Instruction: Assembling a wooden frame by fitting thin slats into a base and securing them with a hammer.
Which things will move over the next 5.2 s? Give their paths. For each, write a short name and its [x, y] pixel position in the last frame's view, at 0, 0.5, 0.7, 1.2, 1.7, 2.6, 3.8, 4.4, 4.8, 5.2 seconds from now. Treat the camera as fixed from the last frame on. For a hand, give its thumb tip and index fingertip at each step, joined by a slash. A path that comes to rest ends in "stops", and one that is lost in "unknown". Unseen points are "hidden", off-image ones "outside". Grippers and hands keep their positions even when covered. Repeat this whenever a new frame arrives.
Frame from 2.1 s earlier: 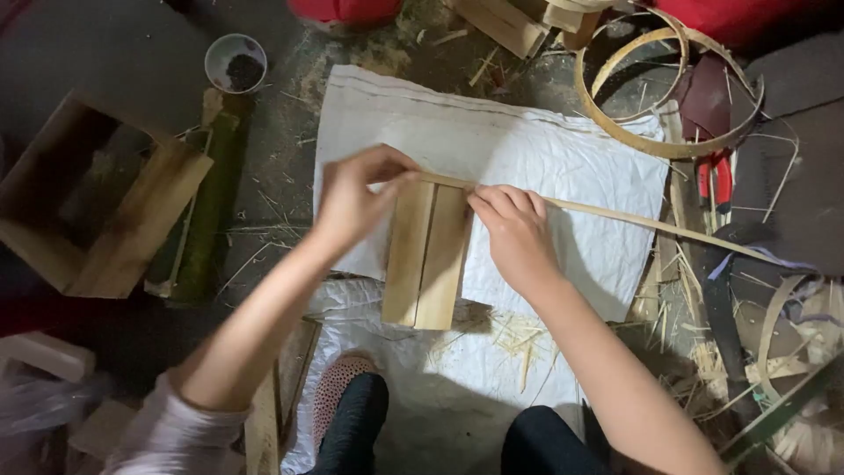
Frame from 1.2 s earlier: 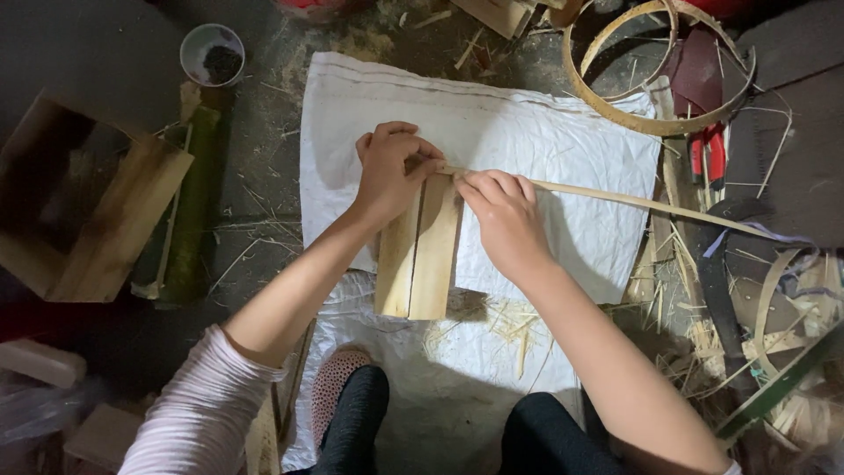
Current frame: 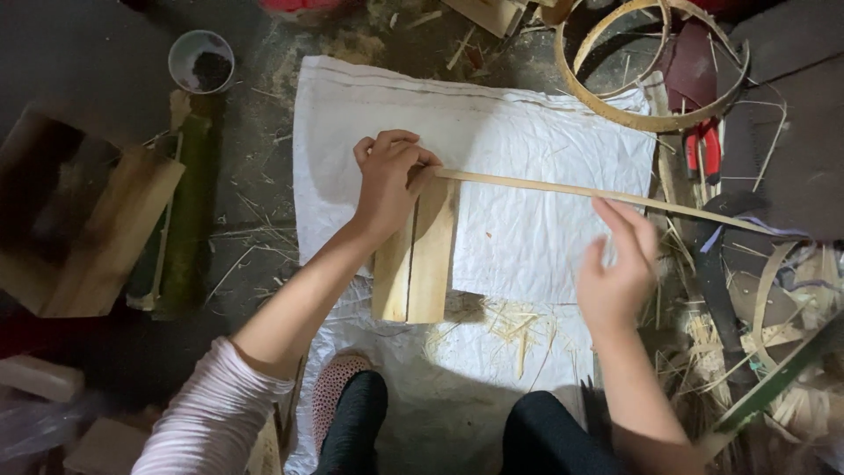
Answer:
long thin bamboo strip: [596, 193] [598, 194] [598, 193] [599, 196] [591, 195] [578, 193] stops
claw hammer with wooden handle: hidden hidden [647, 360] [638, 370] [658, 299] [475, 190] [476, 188] [477, 206] [461, 197] [458, 194]
right hand: [603, 241]/[595, 202] [619, 318]/[621, 296] [666, 366]/[674, 339] [623, 387]/[634, 397] [661, 331]/[632, 326] [494, 214]/[505, 231] [499, 215]/[513, 230] [503, 226]/[511, 242] [490, 216]/[503, 233] [492, 216]/[502, 230]

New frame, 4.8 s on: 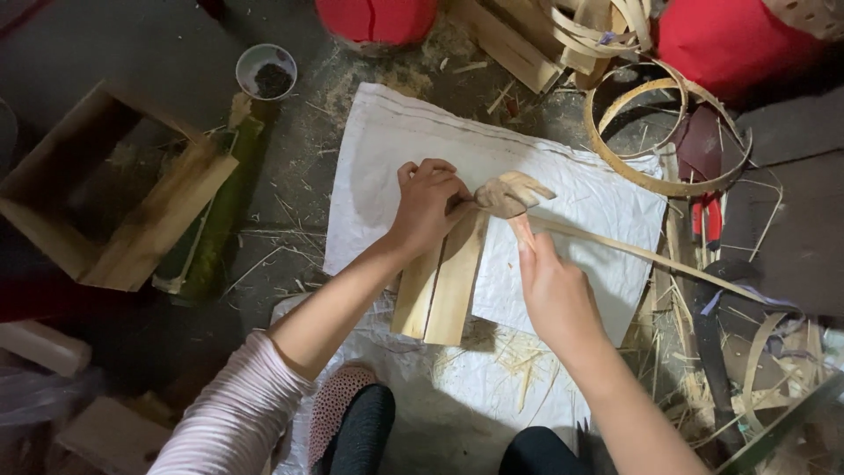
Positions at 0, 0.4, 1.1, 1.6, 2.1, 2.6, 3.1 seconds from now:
long thin bamboo strip: [607, 243] [606, 242] [594, 237] [600, 237] [596, 238] [604, 251] [623, 324]
two-slat wooden panel: [439, 274] [438, 273] [442, 267] [447, 265] [446, 264] [451, 271] [454, 306]
claw hammer with wooden handle: [520, 224] [522, 222] [607, 306] [631, 420] [616, 409] stops
left hand: [468, 205]/[468, 200] [471, 203]/[467, 201] [410, 203]/[404, 184] [435, 256]/[406, 227] [446, 256]/[406, 227] [442, 271]/[425, 242] [452, 317]/[452, 300]
right hand: [525, 248]/[532, 265] [528, 248]/[534, 263] [601, 332]/[604, 328] [617, 433]/[628, 446] [622, 369]/[639, 361] [495, 301]/[493, 274] [491, 321]/[491, 317]

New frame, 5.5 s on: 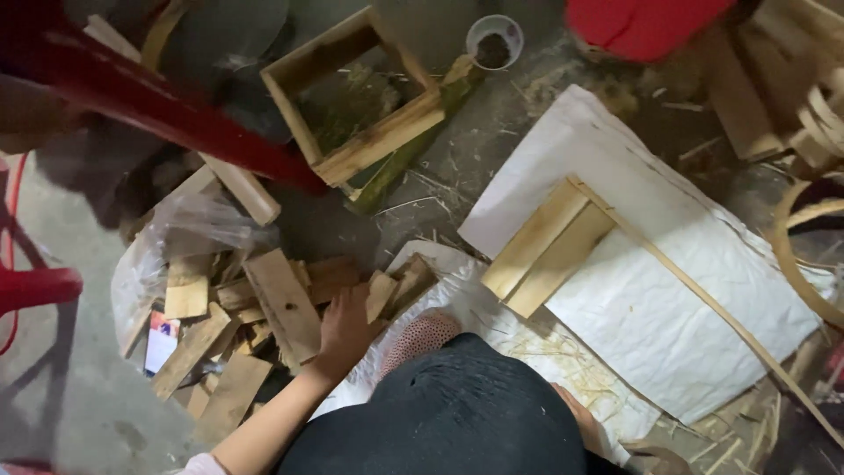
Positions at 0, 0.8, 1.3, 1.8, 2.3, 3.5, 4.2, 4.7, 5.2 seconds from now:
single wooden slat: hidden [543, 287] [580, 294] [599, 299] [614, 282] [603, 283] [605, 285] [607, 287] [607, 295]
left hand: [388, 325]/[365, 292] [539, 265]/[552, 261] [541, 274]/[538, 252] [558, 343]/[586, 308] [584, 352]/[627, 315] [580, 330]/[625, 299] [579, 330]/[622, 300] [596, 325]/[614, 274] [610, 317]/[631, 271]
right hand: [549, 471]/[539, 448] [555, 367]/[556, 338] [564, 359]/[564, 348] [581, 358]/[577, 358] [684, 294]/[690, 280] [690, 290]/[689, 282] stops

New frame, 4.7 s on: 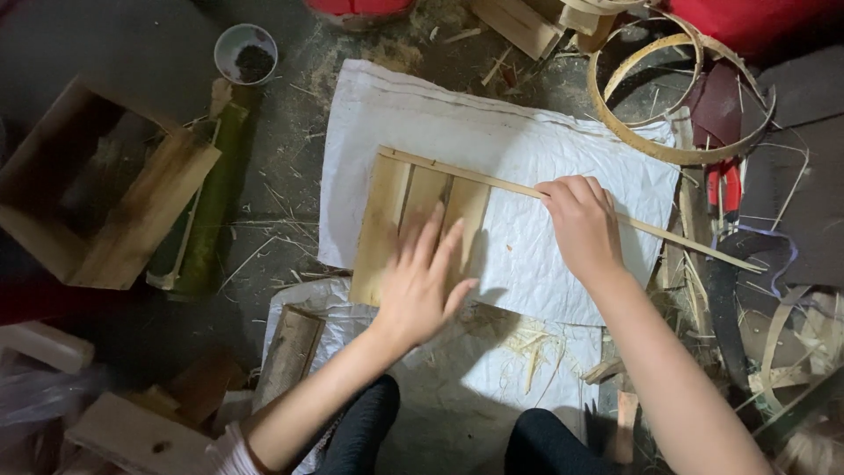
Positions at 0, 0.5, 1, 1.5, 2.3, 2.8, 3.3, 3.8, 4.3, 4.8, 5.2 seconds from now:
left hand: [474, 281]/[459, 221] [479, 266]/[472, 209] [473, 263]/[468, 207] [471, 261]/[468, 206] [470, 263]/[467, 207] [469, 262]/[464, 207] stops
right hand: [543, 198]/[540, 192] [543, 198]/[539, 191] [543, 198]/[539, 191] [544, 199]/[539, 195] [539, 199]/[540, 195] [540, 197]/[539, 193] [539, 196]/[538, 192] [539, 195]/[538, 194] [540, 195]/[538, 194] [542, 192]/[513, 176] [543, 189]/[506, 180]

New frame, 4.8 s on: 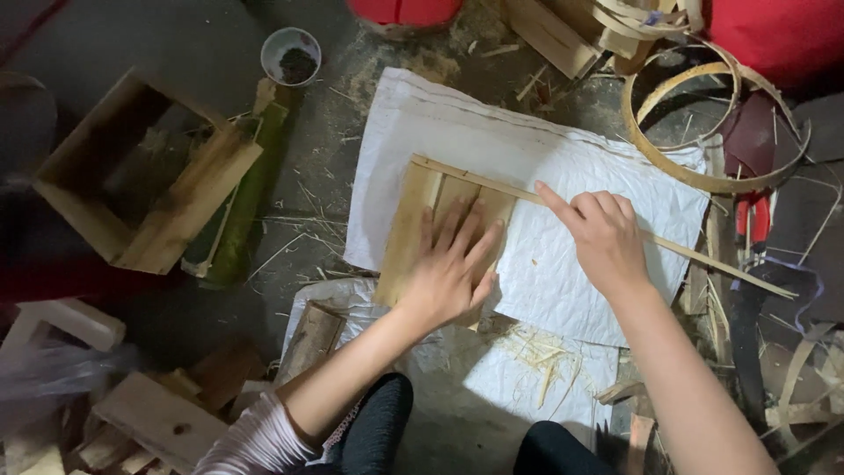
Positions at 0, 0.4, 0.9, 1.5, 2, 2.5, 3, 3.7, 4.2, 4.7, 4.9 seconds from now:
small plastic cup of nails: [290, 57] [290, 57] [290, 57] [290, 57] [290, 57] [290, 57] [315, 69] [320, 78] stops
left hand: [492, 273]/[499, 221] [490, 273]/[497, 220] [490, 272]/[498, 219] [492, 273]/[497, 220] [491, 272]/[499, 219] [329, 96]/[329, 81] [324, 105]/[325, 92] [315, 92]/[309, 83] [330, 63]/[329, 60] [457, 224]/[446, 215] [471, 232]/[465, 227]
right hand: [572, 209]/[544, 191] [573, 207]/[536, 194] [570, 209]/[536, 195] [555, 216]/[529, 199] [551, 222]/[524, 199] [568, 241]/[524, 197] [568, 239]/[525, 194] [567, 235]/[526, 191] [569, 236]/[527, 192] [555, 229]/[528, 199] [555, 229]/[528, 200]

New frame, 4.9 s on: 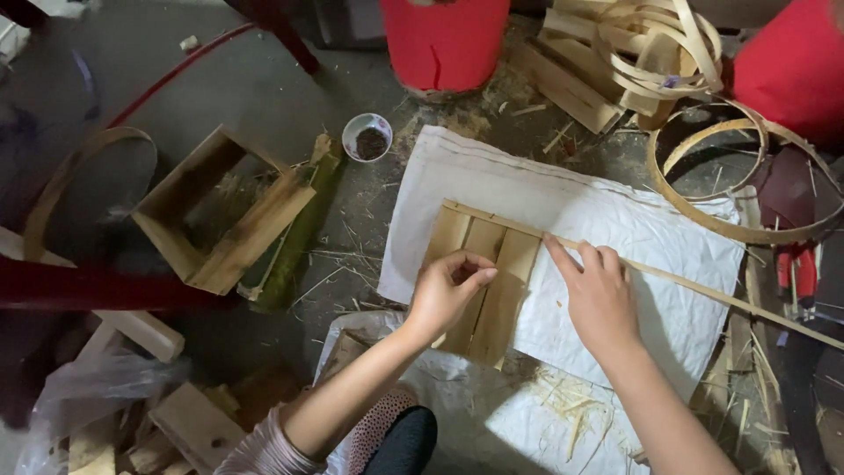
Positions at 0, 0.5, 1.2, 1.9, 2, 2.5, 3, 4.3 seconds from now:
left hand: [495, 273]/[490, 268] [499, 284]/[494, 282] [491, 254]/[489, 248] [520, 224]/[528, 222] [522, 224]/[528, 222] [524, 223]/[528, 219] [523, 227]/[527, 224] [531, 228]/[531, 227]
right hand: [580, 275]/[552, 246] [581, 276]/[552, 246] [577, 277]/[551, 244] [569, 286]/[555, 249] [572, 281]/[556, 249] [577, 280]/[553, 246] [578, 281]/[554, 245] [741, 459]/[752, 466]

